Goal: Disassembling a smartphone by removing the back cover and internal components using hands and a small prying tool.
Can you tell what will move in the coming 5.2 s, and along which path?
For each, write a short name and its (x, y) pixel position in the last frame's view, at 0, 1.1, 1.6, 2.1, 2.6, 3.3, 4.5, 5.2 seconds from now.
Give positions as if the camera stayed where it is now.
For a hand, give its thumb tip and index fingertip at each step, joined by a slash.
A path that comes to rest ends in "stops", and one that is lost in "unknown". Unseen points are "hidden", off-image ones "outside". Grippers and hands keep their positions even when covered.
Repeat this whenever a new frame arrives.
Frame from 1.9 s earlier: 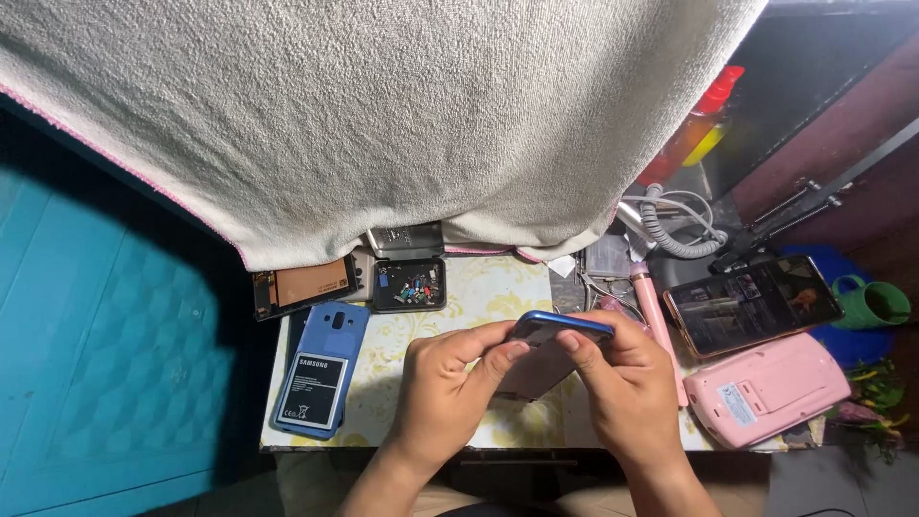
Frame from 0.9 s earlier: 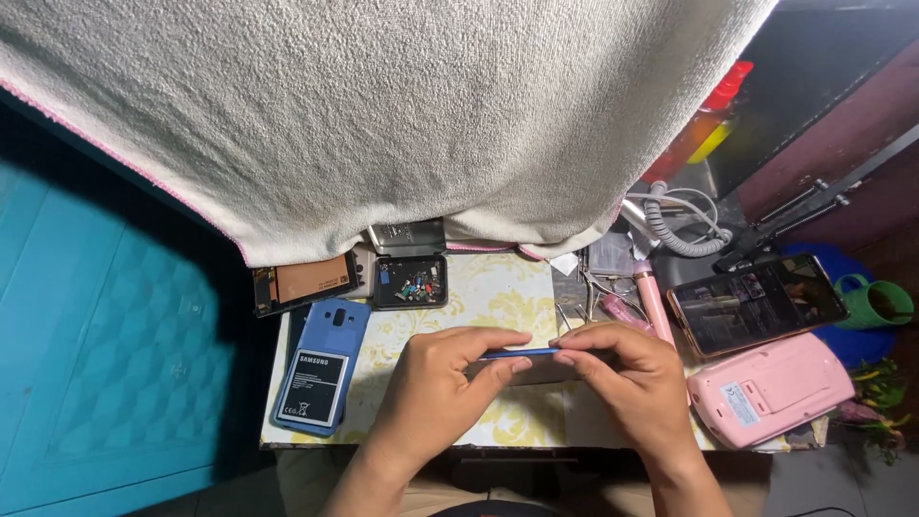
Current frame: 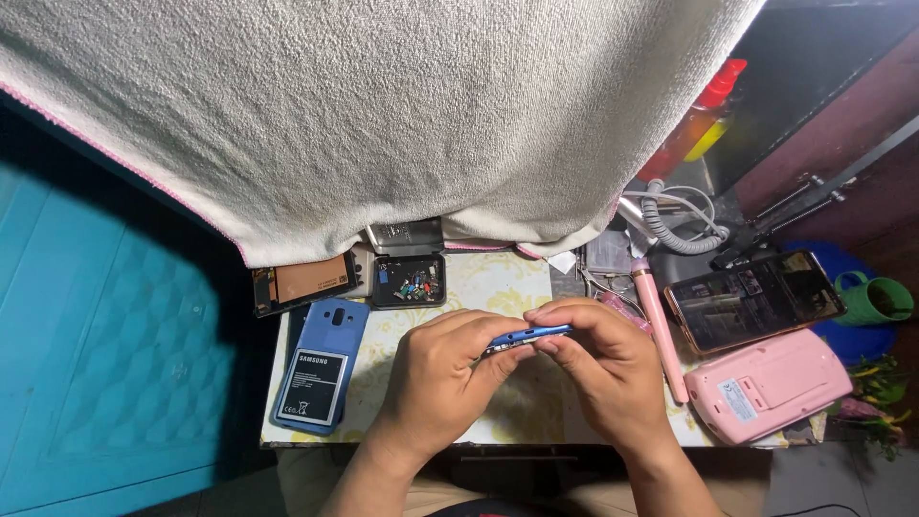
blue plastic phone midframe: (528, 335) (517, 324) (478, 335) (488, 334) (482, 334) (483, 329) (495, 319) (478, 302)
phone chassis with circuit board: (523, 346) (515, 336) (483, 349) (491, 349) (483, 345) (486, 337) (492, 322) (474, 305)
left hand: (532, 354)/(530, 329) (442, 310)/(446, 278) (486, 331)/(486, 273) (492, 328)/(499, 279) (406, 300)/(511, 287) (416, 309)/(501, 277) (537, 360)/(475, 282) (538, 360)/(461, 283)
right hand: (544, 339)/(539, 323) (598, 373)/(605, 362) (523, 411)/(526, 415) (528, 408)/(493, 388) (514, 408)/(484, 388) (513, 411)/(489, 384) (527, 366)/(510, 317) (487, 347)/(483, 291)

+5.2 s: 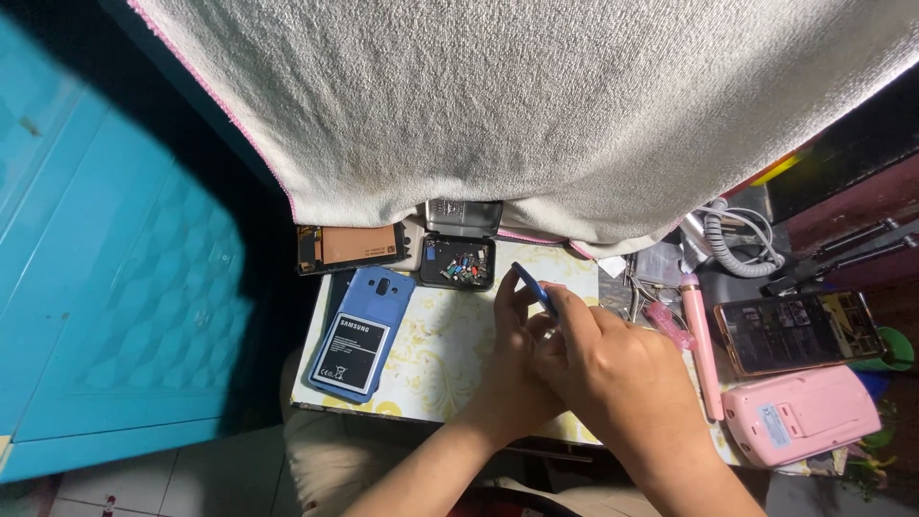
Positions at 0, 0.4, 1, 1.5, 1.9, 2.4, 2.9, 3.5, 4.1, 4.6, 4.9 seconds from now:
blue plastic phone midframe: (540, 296) (547, 301) (612, 299) (604, 326) (618, 328) (613, 332) (595, 355) (601, 337) (595, 335) stops
phone chassis with circuit board: (536, 299) (536, 304) (525, 320) (484, 322) (483, 319) (479, 324) (507, 306) stops
left hand: (591, 362)/(519, 274) (505, 274)/(550, 276) (557, 363)/(505, 265) (503, 326)/(520, 265) (484, 313)/(501, 265) (487, 329)/(498, 271) (518, 308)/(552, 326) (530, 321)/(559, 288) (527, 320)/(556, 288) stops
right hand: (548, 343)/(554, 286) (566, 337)/(559, 280) (638, 304)/(628, 292) (626, 321)/(606, 312) (633, 330)/(614, 322) (644, 329)/(631, 321) (630, 342)/(611, 327) (581, 407)/(569, 376) (579, 391)/(559, 379) (587, 381)/(547, 375) (582, 401)/(551, 367)

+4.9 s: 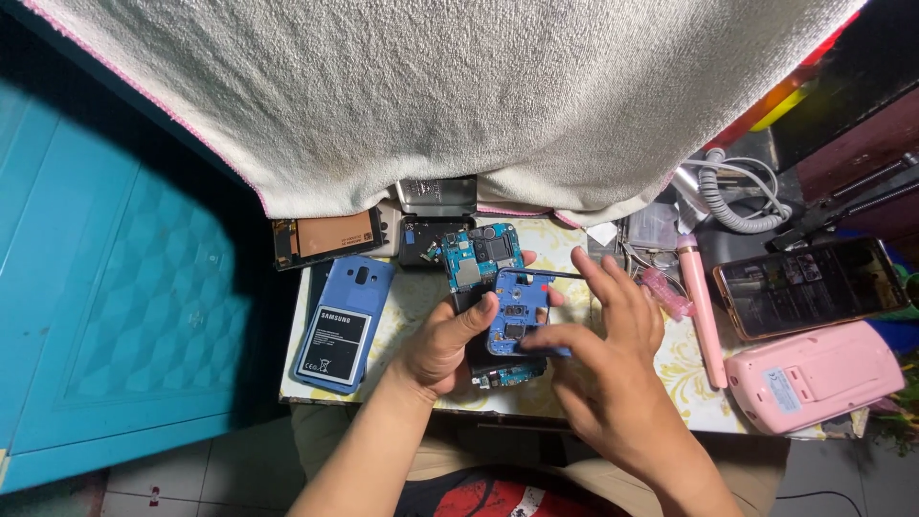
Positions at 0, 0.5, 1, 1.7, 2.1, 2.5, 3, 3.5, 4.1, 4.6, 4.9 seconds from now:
blue plastic phone midframe: (546, 317) (553, 318) (563, 324) (561, 346) (540, 341) (541, 311) stops
phone chassis with circuit board: (484, 293) (484, 293) (486, 292) (432, 337) (470, 341) (536, 322) (561, 343) (512, 346) (525, 379) (549, 401) (547, 405)
small pink brush: (666, 293) (666, 293) (666, 293) (666, 293) (666, 293) (666, 293) (666, 293) (666, 293) (660, 298) (577, 329) (577, 327)
left hand: (495, 300)/(532, 262) (501, 295)/(533, 260) (497, 305)/(531, 266) (381, 306)/(465, 278) (441, 320)/(441, 310) (508, 321)/(496, 296) (516, 311)/(521, 278) (484, 303)/(475, 266) (522, 316)/(514, 272) (560, 371)/(567, 280) (554, 372)/(545, 276)
right hand: (569, 381)/(530, 348) (566, 367)/(552, 288) (568, 379)/(577, 286) (563, 395)/(601, 316) (543, 391)/(572, 312) (582, 397)/(605, 321) (582, 407)/(621, 336) (706, 351)/(717, 324) (670, 307)/(689, 302) (578, 357)/(564, 320) (565, 353)/(566, 326)

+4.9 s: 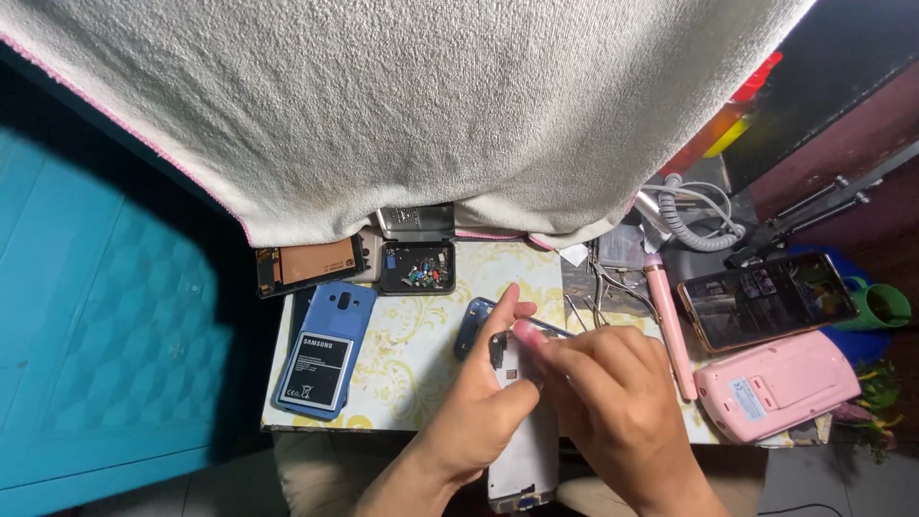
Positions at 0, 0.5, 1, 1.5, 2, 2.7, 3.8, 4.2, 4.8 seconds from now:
phone chassis with circuit board: (524, 419) (524, 427) (515, 411) (512, 412) (512, 413) (491, 331) (475, 349) (485, 368) (543, 355)
small pink brush: (534, 337) (523, 342) (573, 317) (593, 314) (594, 330) (549, 402) (632, 323) (648, 324) (648, 324)
left hand: (530, 386)/(519, 294) (543, 380)/(500, 285) (529, 377)/(491, 281) (532, 374)/(484, 272) (534, 376)/(487, 269) (486, 288)/(460, 217) (424, 298)/(438, 270) (399, 334)/(432, 286) (436, 339)/(442, 301)
right hand: (536, 366)/(536, 340) (536, 372)/(531, 347) (581, 349)/(574, 318) (598, 348)/(595, 316) (599, 360)/(593, 328) (558, 436)/(556, 410) (636, 337)/(644, 340) (588, 388)/(596, 366) (558, 411)/(573, 340)

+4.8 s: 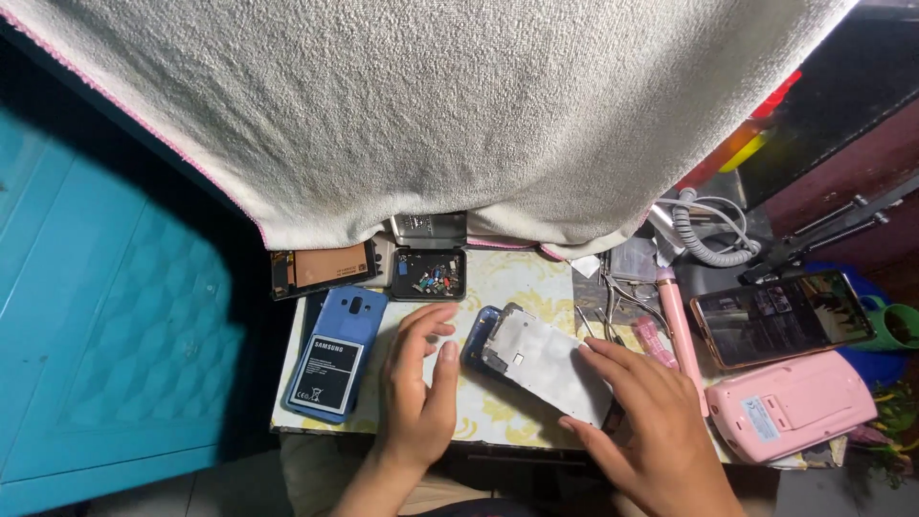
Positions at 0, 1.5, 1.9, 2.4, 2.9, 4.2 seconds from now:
blue plastic phone midframe: (491, 333) (552, 377) (541, 360) (538, 384) (536, 421) (529, 410)
phone chassis with circuit board: (553, 368) (670, 428) (639, 424) (632, 371) (615, 374) (566, 401)
left hand: (447, 348)/(454, 311) (559, 345)/(554, 334) (547, 321)/(553, 316) (536, 343)/(537, 340) (484, 319)/(561, 315) (492, 327)/(536, 305)
right hand: (567, 425)/(584, 354) (707, 442)/(659, 400) (667, 426)/(647, 416) (660, 367)/(597, 352) (641, 361)/(587, 367) (602, 476)/(573, 432)

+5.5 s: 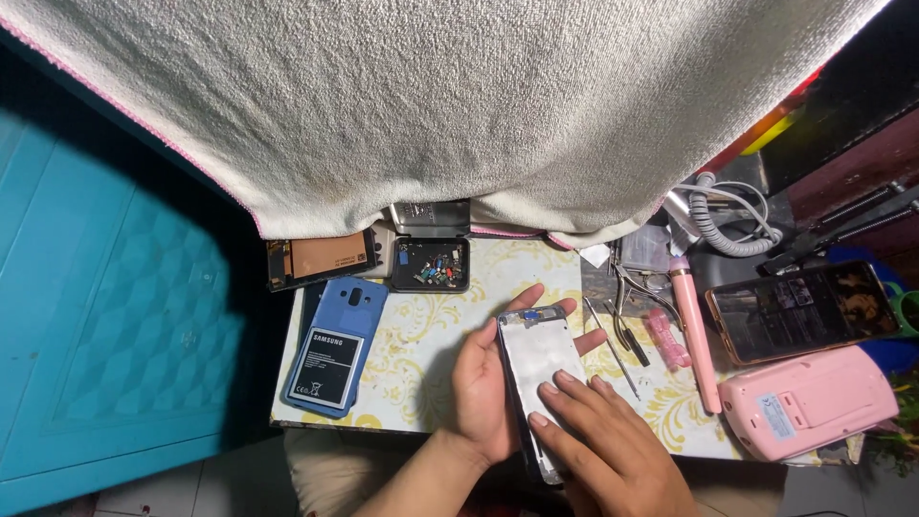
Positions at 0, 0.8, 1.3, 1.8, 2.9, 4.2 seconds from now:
blue plastic phone midframe: (517, 402) (523, 400) (520, 402) (538, 374) (549, 387) (554, 367)
phone chassis with circuit board: (547, 388) (548, 386) (546, 388) (543, 369) (546, 387) (551, 367)
left hand: (496, 323)/(541, 292) (529, 332)/(546, 299) (522, 327)/(537, 308) (492, 312)/(513, 281) (520, 313)/(539, 315) (507, 323)/(518, 302)
right hand: (563, 472)/(536, 421) (568, 471)/(533, 416) (595, 485)/(529, 417) (595, 389)/(591, 347) (594, 386)/(575, 381) (602, 369)/(604, 403)

